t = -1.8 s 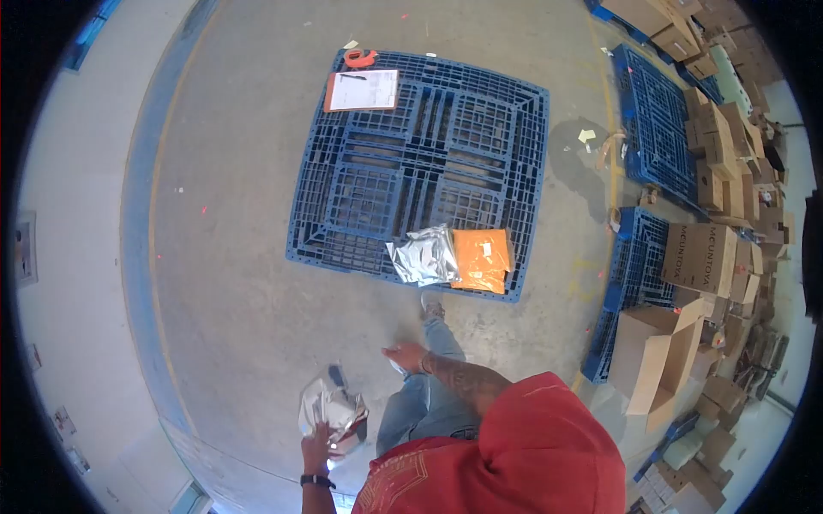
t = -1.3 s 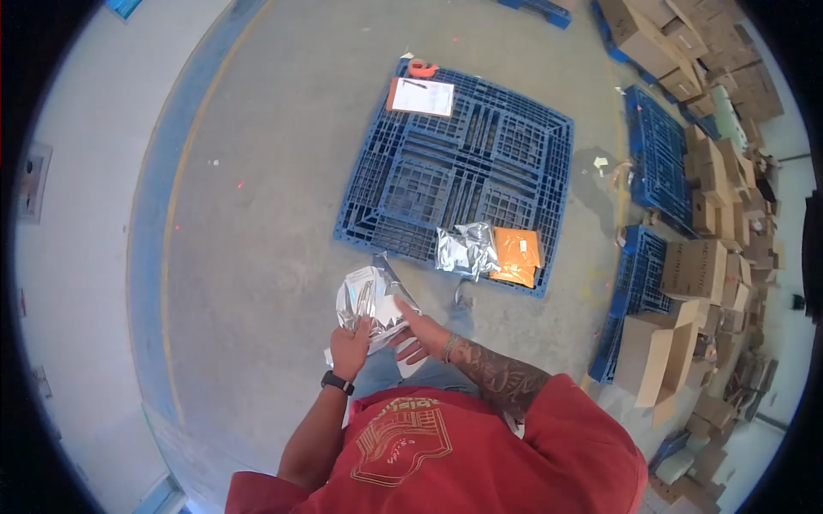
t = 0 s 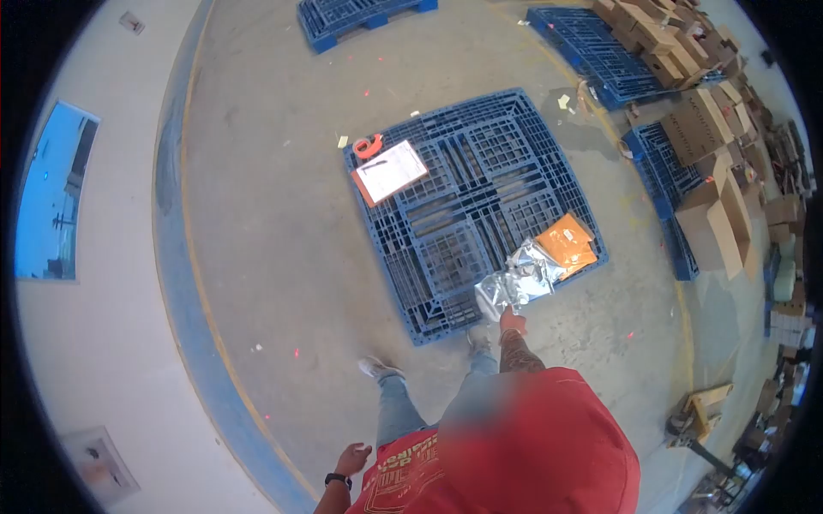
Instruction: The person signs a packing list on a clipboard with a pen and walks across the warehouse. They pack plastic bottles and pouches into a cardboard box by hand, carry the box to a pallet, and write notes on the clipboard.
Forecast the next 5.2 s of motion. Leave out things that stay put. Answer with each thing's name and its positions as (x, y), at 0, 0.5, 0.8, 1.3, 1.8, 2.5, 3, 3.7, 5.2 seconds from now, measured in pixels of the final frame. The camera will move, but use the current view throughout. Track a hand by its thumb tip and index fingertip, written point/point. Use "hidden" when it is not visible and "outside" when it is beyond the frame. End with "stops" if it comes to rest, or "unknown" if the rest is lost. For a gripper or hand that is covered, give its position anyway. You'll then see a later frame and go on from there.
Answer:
clipboard with packing list: (390, 172) (390, 172) (390, 172) (390, 172) (392, 170) (394, 186) (381, 179) (324, 87) (265, 92)
black pen: (375, 164) (375, 164) (375, 164) (375, 164) (375, 164) (380, 164) (390, 197) (248, 147) (131, 139)
left hand: (372, 449)/(363, 447) (235, 384)/(238, 384) (240, 338)/(242, 336) (220, 262)/(224, 266) (337, 168)/(335, 171) (371, 171)/(370, 170) (367, 157)/(367, 158) (222, 84)/(243, 74) (174, 92)/(192, 89)
right hand: (504, 307)/(510, 318) (383, 299)/(397, 308) (304, 323)/(327, 322) (282, 285)/(291, 295) (363, 176)/(365, 186) (378, 165)/(377, 176) (400, 197)/(397, 201) (270, 120)/(275, 127) (156, 116)/(152, 137)

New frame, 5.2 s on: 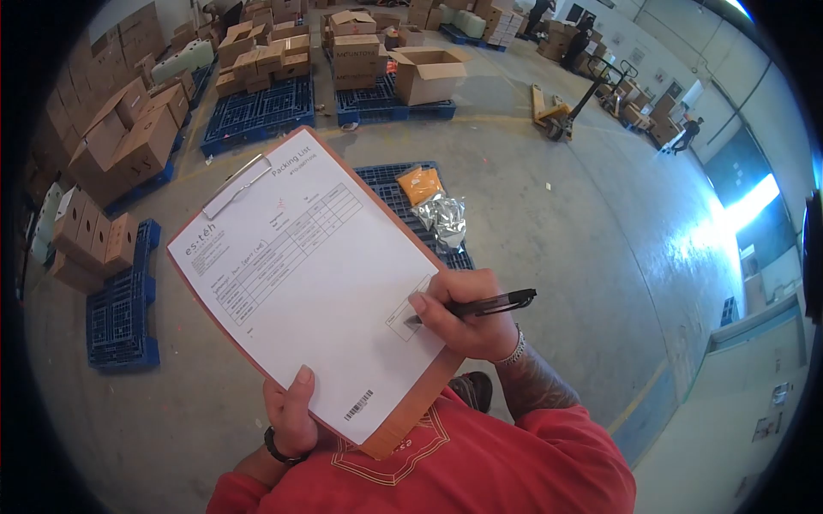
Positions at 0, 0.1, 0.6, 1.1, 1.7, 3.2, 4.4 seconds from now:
clipboard with packing list: (321, 288) (322, 287) (319, 283) (310, 259) (306, 269) (294, 265) (405, 281)
black pen: (476, 307) (481, 307) (475, 305) (491, 262) (463, 251) (479, 226) (436, 307)
left hand: (301, 374)/(306, 347) (301, 374)/(305, 348) (299, 369)/(307, 350) (311, 369)/(314, 333) (317, 383)/(319, 339) (305, 372)/(308, 337) (372, 409)/(372, 411)
right hand: (417, 307)/(445, 316) (422, 305)/(449, 314) (418, 304)/(451, 315) (464, 241)/(452, 251) (426, 232)/(423, 219) (482, 209)/(473, 202) (435, 307)/(442, 299)

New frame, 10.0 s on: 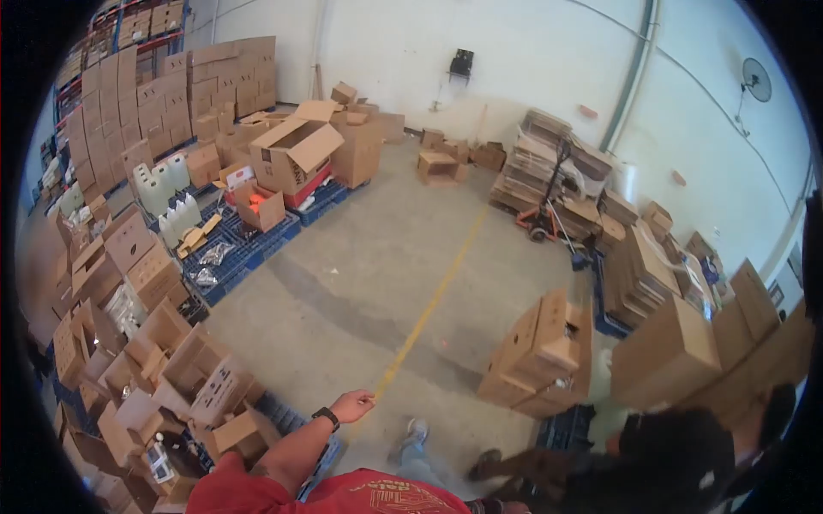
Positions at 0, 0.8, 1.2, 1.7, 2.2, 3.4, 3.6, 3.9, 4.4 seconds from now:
left hand: (370, 406)/(370, 405) (380, 294)/(373, 300) (409, 191)/(406, 196) (395, 192)/(391, 198) (399, 137)/(396, 140) (345, 119)/(344, 124) (336, 121)/(336, 126) (317, 125)/(316, 129) (289, 112)/(288, 115)
right hand: (495, 494)/(499, 489) (487, 272)/(487, 275) (485, 221)/(485, 226) (458, 158)/(459, 163) (450, 142)/(451, 146) (381, 124)/(380, 124) (354, 110)/(354, 111) (338, 107)/(338, 108) (322, 110)/(320, 110)

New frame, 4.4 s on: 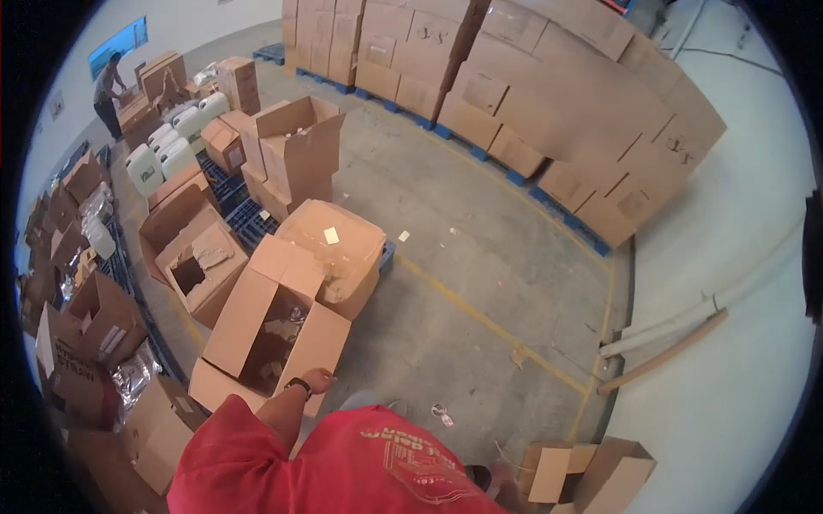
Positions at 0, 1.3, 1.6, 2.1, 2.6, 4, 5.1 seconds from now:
white plastic bottle: hidden (327, 143) (327, 143) (327, 143) (327, 143) (280, 67) (269, 103)
white plastic bottle: hidden (302, 142) (302, 142) (296, 142) (304, 165) (277, 93) (279, 94)
left hand: (336, 380)/(331, 378) (340, 130)/(334, 134) (292, 126)/(291, 130) (287, 142)/(289, 147) (306, 142)/(310, 147) (281, 70)/(277, 73) (276, 133)/(264, 140)
right hand: (485, 471)/(489, 460) (453, 120)/(455, 121) (364, 89)/(359, 90) (308, 134)/(301, 139) (305, 154)/(302, 156) (279, 78)/(273, 77) (322, 110)/(321, 112)

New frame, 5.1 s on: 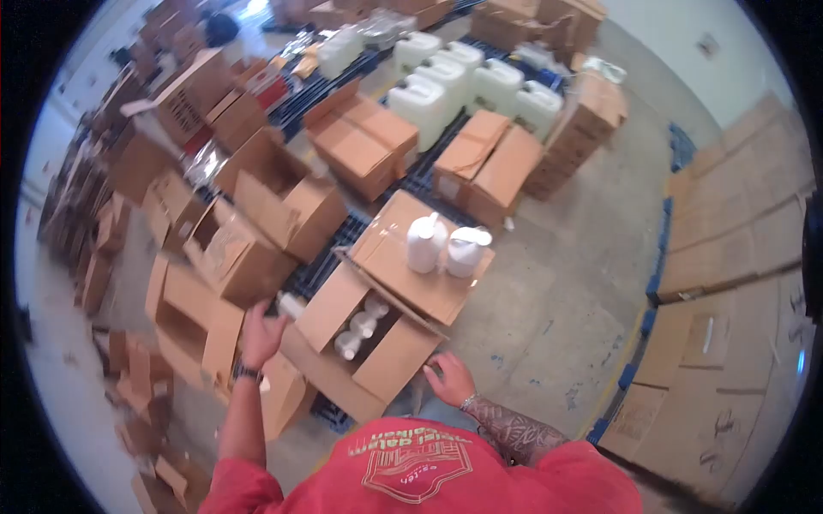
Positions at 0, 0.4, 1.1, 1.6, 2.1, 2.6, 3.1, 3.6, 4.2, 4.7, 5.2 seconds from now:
open cardboard box of bottles: (364, 337) (365, 335) (401, 367) (567, 376) (674, 307) (702, 228) (674, 141) (633, 86) (618, 77) (611, 75) (624, 114)
left hand: (289, 313)/(273, 297) (327, 288)/(316, 291) (363, 337)/(365, 339) (543, 359)/(524, 368) (680, 284)/(658, 262) (696, 216)/(680, 198) (669, 128)/(655, 123) (631, 71)/(617, 64) (611, 63)/(600, 61) (582, 68)/(575, 73) (555, 77)/(550, 88)
right hand: (427, 368)/(432, 362) (427, 364)/(422, 370) (472, 362)/(458, 369) (625, 375)/(611, 392) (700, 350)/(689, 350) (725, 267)/(715, 265) (705, 166)/(696, 169) (655, 106)/(647, 107) (634, 92)/(631, 96) (640, 85)/(637, 81) (641, 106)/(642, 110)

